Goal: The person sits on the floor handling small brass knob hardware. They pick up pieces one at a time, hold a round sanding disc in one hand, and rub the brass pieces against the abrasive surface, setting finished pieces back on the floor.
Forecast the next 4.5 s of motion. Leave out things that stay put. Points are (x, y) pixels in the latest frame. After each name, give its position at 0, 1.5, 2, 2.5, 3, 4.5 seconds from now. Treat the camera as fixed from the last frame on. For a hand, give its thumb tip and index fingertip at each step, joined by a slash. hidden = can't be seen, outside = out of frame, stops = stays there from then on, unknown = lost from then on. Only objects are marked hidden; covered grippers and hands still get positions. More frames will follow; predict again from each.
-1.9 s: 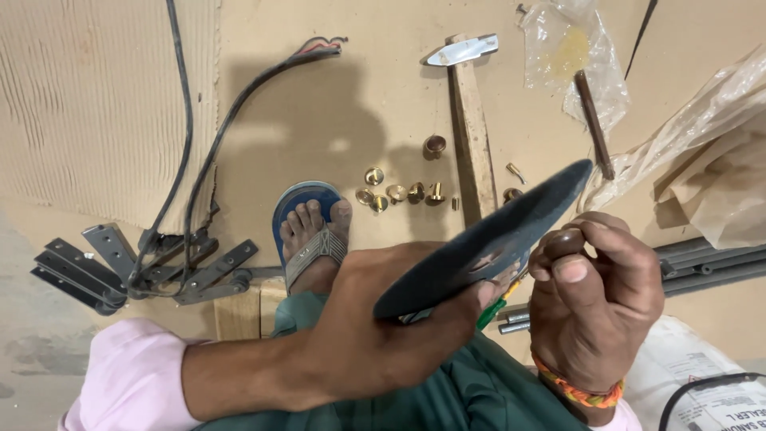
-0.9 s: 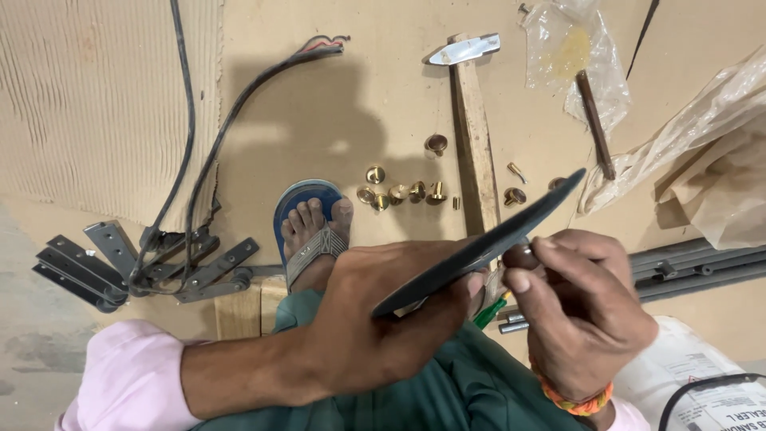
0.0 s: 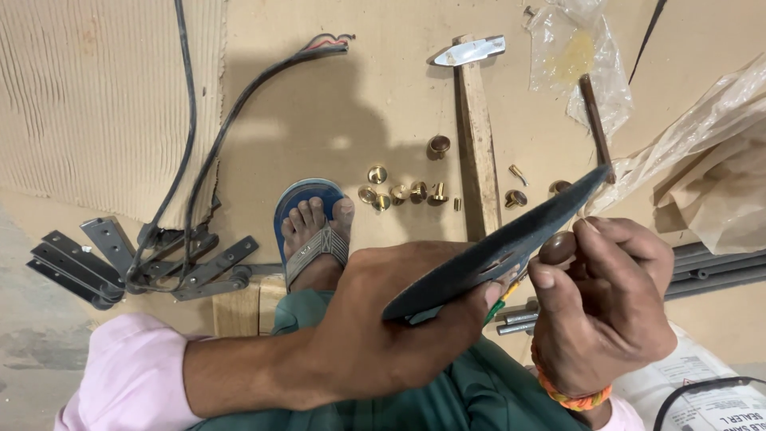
round black sanding disc: (496, 248) (491, 244) (488, 243) (480, 235) (480, 236) (464, 230)
small brass knob: (558, 249) (550, 253) (554, 250) (533, 256) (530, 260) (555, 261)
left hand: (479, 298)/(485, 280) (481, 299)/(482, 295) (476, 294)/(476, 292) (475, 295)/(458, 311) (479, 298)/(478, 291) (471, 296)/(472, 295)
right hand: (542, 258)/(586, 230) (537, 259)/(581, 231) (545, 257)/(586, 234) (522, 264)/(560, 238) (521, 270)/(555, 237) (546, 269)/(587, 241)

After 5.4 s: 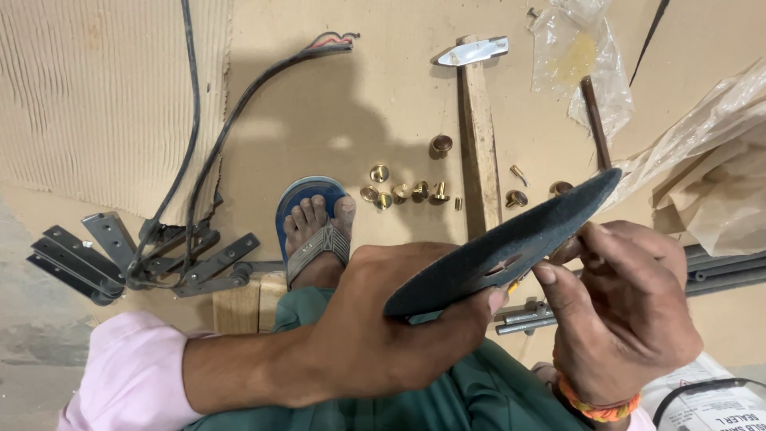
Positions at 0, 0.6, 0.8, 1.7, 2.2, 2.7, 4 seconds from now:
round black sanding disc: (503, 247) (496, 247) (484, 242) (488, 240) (500, 251) stops
small brass knob: (566, 250) (561, 249) (543, 251) (580, 264) (582, 263) (573, 258) (561, 251)
left hand: (486, 306)/(494, 291) (480, 298)/(474, 301) (473, 299)/(473, 297) (485, 309)/(493, 272) (490, 312)/(488, 297) (492, 309)/(492, 291) (486, 296)/(491, 279)
right hand: (547, 265)/(592, 238) (555, 251)/(595, 228) (540, 259)/(567, 227) (563, 283)/(603, 250) (564, 282)/(608, 244) (563, 279)/(608, 247) (545, 262)/(591, 233)

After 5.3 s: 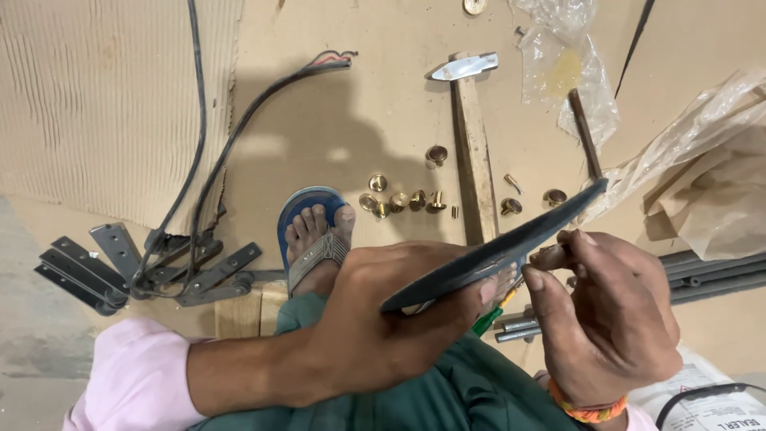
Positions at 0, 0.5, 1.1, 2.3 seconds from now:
round black sanding disc: (496, 251) (500, 260) (506, 263) (499, 254)
left hand: (477, 293)/(486, 281) (486, 293)/(503, 247) (484, 292)/(510, 243) (480, 295)/(493, 262)
right hand: (536, 271)/(585, 237) (534, 262)/(579, 246) (538, 277)/(573, 294) (551, 273)/(583, 252)

